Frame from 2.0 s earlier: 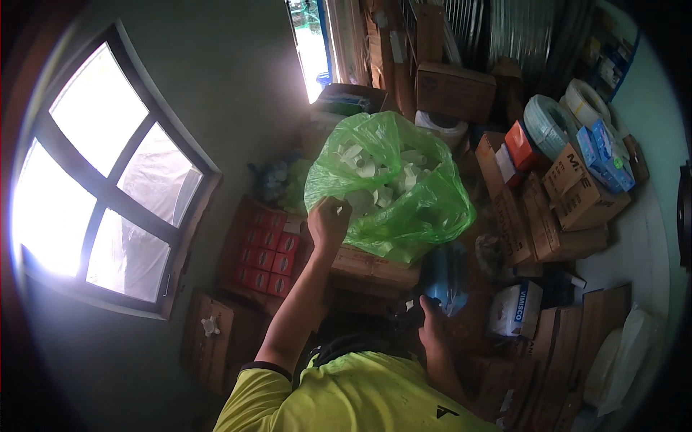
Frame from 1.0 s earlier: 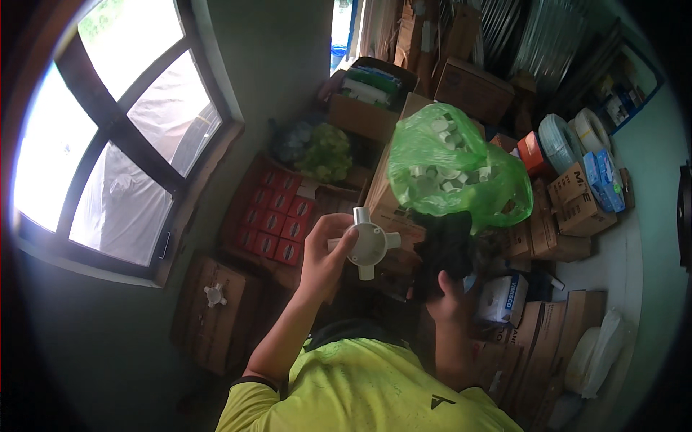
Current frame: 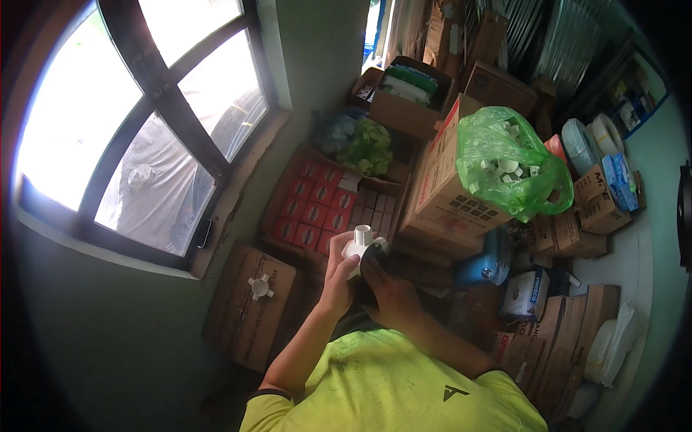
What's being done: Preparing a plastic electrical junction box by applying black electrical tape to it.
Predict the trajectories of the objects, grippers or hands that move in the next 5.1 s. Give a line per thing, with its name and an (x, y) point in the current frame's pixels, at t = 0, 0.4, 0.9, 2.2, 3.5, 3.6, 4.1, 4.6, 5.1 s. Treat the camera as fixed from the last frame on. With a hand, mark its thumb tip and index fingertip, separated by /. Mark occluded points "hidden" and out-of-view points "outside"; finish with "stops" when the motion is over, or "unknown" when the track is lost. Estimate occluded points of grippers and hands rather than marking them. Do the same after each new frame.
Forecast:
black cloth: (372, 265) (372, 265) (387, 276) (365, 306) (449, 283) (462, 280) (503, 271) (501, 265) (472, 251)
white four-way junction box: (363, 249) (367, 250) (351, 258) (314, 274) (260, 310) stops
left hand: (355, 256)/(359, 237) (355, 252)/(362, 234) (334, 249)/(347, 237) (298, 266)/(313, 260) (312, 282)/(310, 280) (372, 247)/(371, 243) (496, 164)/(478, 149) (489, 169)/(483, 158) (425, 207)/(425, 199)
right hand: (366, 303)/(363, 265) (372, 301)/(368, 263) (386, 287)/(391, 264) (354, 309)/(362, 303) (443, 284)/(446, 280) (457, 280)/(459, 276) (498, 268)/(500, 266) (498, 261)/(498, 259) (488, 247)/(485, 236)

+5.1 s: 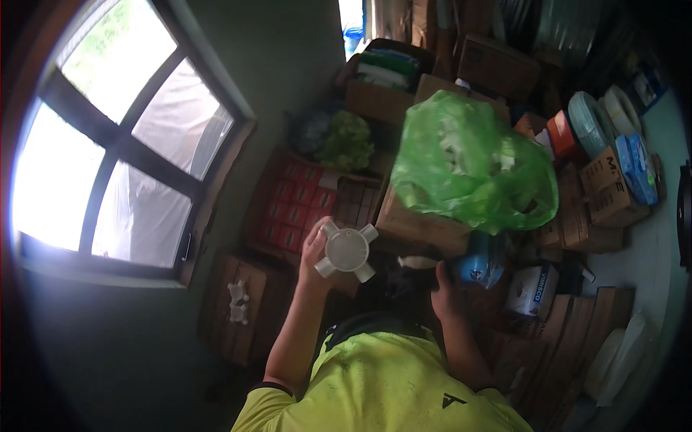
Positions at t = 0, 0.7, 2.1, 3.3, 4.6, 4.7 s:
black cloth: (416, 272) (270, 284) (281, 317) (259, 313) (265, 319) (264, 319)
white four-way junction box: (346, 251) (259, 291) (257, 306) (254, 311) (251, 318) (250, 317)
left hand: (328, 235)/(334, 223) (255, 267)/(267, 266) (240, 277)/(251, 274) (241, 283)/(260, 275) (239, 297)/(259, 286) (237, 296)/(255, 285)
right hand: (434, 270)/(439, 253) (262, 316)/(268, 294) (296, 337)/(291, 303) (259, 339)/(258, 321) (264, 343)/(258, 328) (261, 340)/(255, 323)

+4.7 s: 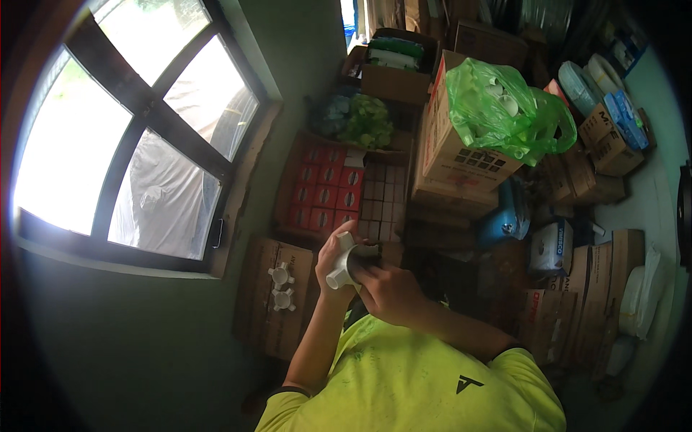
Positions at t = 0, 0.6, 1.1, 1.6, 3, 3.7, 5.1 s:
black cloth: (364, 259) (382, 235) (395, 242) (365, 255) (435, 254) (473, 241) (479, 236)
white four-way junction box: (345, 262) (338, 258) (344, 257) (349, 255) (419, 240) (457, 238) (467, 217)
left hand: (329, 239)/(349, 224) (312, 229)/(334, 213) (319, 226)/(341, 212) (331, 229)/(350, 214) (404, 213)/(422, 204) (438, 212)/(453, 200) (447, 198)/(465, 204)
right hand: (361, 287)/(353, 268) (390, 254)/(386, 235) (398, 241)/(394, 234) (367, 260)/(365, 248) (433, 270)/(422, 255) (478, 260)/(458, 251) (472, 247)/(466, 238)

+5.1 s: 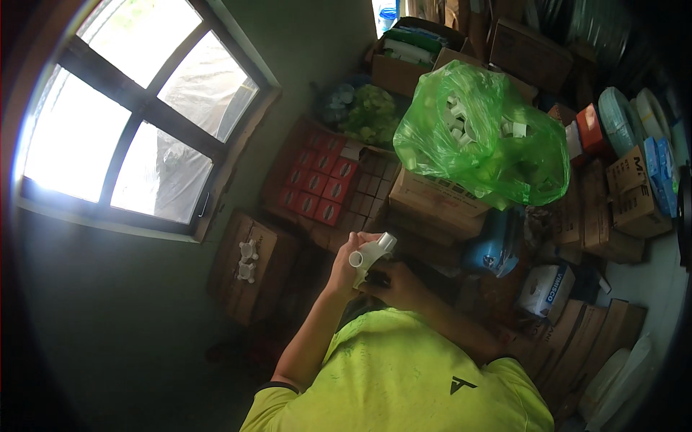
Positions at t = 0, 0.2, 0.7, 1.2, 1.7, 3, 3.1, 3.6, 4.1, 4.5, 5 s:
black cloth: (376, 279) (378, 257) (359, 268) (368, 272) (381, 267) (396, 273) (400, 272) (400, 262) (408, 253) (400, 272) (409, 255)
white four-way junction box: (370, 255) (344, 240) (330, 233) (335, 242) (338, 241) (349, 257) (350, 258) (353, 255) (352, 265) (354, 278) (357, 276)
left hand: (346, 231)/(378, 239) (317, 222)/(354, 220) (305, 228)/(331, 212) (308, 242)/(315, 208) (306, 240)/(320, 205) (302, 247)/(346, 213) (303, 247)/(350, 214) (309, 239)/(362, 216) (315, 233)/(368, 233) (329, 235)/(365, 257) (340, 231)/(367, 261)
right hand: (361, 288)/(360, 277) (368, 264)/(374, 259) (359, 288)/(352, 267) (358, 286)/(348, 272) (362, 277)/(371, 270) (385, 283)/(373, 273) (386, 286)/(375, 279) (390, 279)/(384, 267) (394, 274)/(400, 245) (391, 294)/(379, 273) (400, 276)/(395, 261)

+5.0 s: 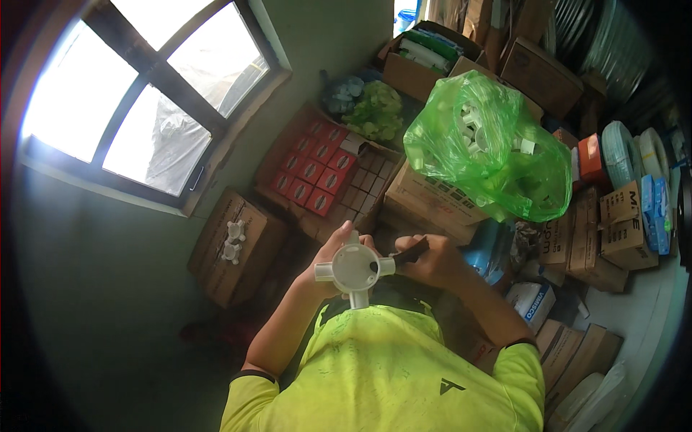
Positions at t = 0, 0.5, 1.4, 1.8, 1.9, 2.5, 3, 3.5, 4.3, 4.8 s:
black cloth: (409, 254) (402, 256) (392, 249) (392, 275) (393, 277) (385, 261) (300, 242) (294, 239) (290, 245) (382, 251)
white four-way junction box: (355, 268) (346, 262) (359, 277) (347, 280) (348, 280) (334, 273) (257, 257) (223, 268) (221, 269) (217, 261)
left hand: (343, 220)/(367, 254) (317, 214)/(358, 244) (358, 274)/(355, 254) (362, 270)/(353, 255) (364, 270)/(354, 253) (349, 257)/(353, 253) (272, 248)/(272, 246) (221, 272)/(223, 276) (230, 276)/(227, 278) (259, 240)/(257, 237)
right hand: (397, 273)/(394, 258) (382, 271)/(387, 251) (386, 266)/(373, 245) (387, 291)/(370, 278) (390, 289)/(372, 284) (367, 268)/(367, 260) (288, 245)/(294, 245) (297, 235)/(302, 235) (296, 243)/(300, 243) (379, 246)/(382, 250)

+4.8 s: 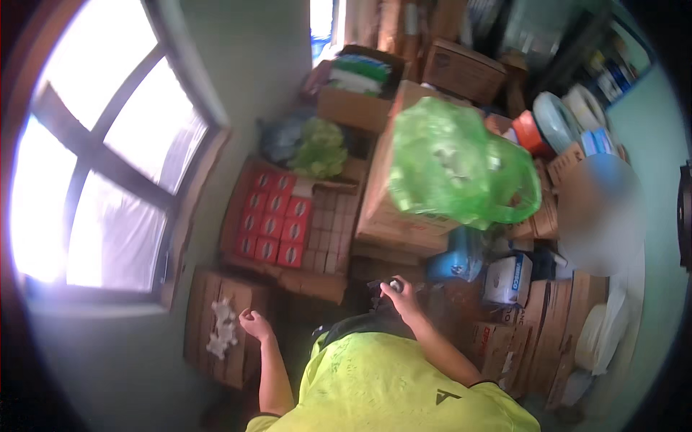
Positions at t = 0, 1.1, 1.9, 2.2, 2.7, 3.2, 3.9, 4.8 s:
black cloth: (387, 288) (464, 279) (473, 259) (323, 286) (278, 320) (282, 330) (291, 333) (294, 343)
white round junction box: hidden (459, 159) (386, 209) (322, 266) (270, 308) (266, 326) (278, 331) (257, 319)
left hand: (254, 311)/(250, 309) (458, 167)/(447, 152) (373, 205)/(384, 204) (306, 273)/(314, 262) (251, 308)/(267, 280) (249, 325)/(270, 301) (273, 334)/(282, 313) (231, 308)/(259, 293)
right hand: (384, 285)/(386, 288) (478, 264)/(472, 267) (468, 272)/(460, 250) (319, 315)/(327, 269) (274, 345)/(268, 312) (277, 353)/(270, 321) (286, 348)/(286, 324) (281, 348)/(278, 334)

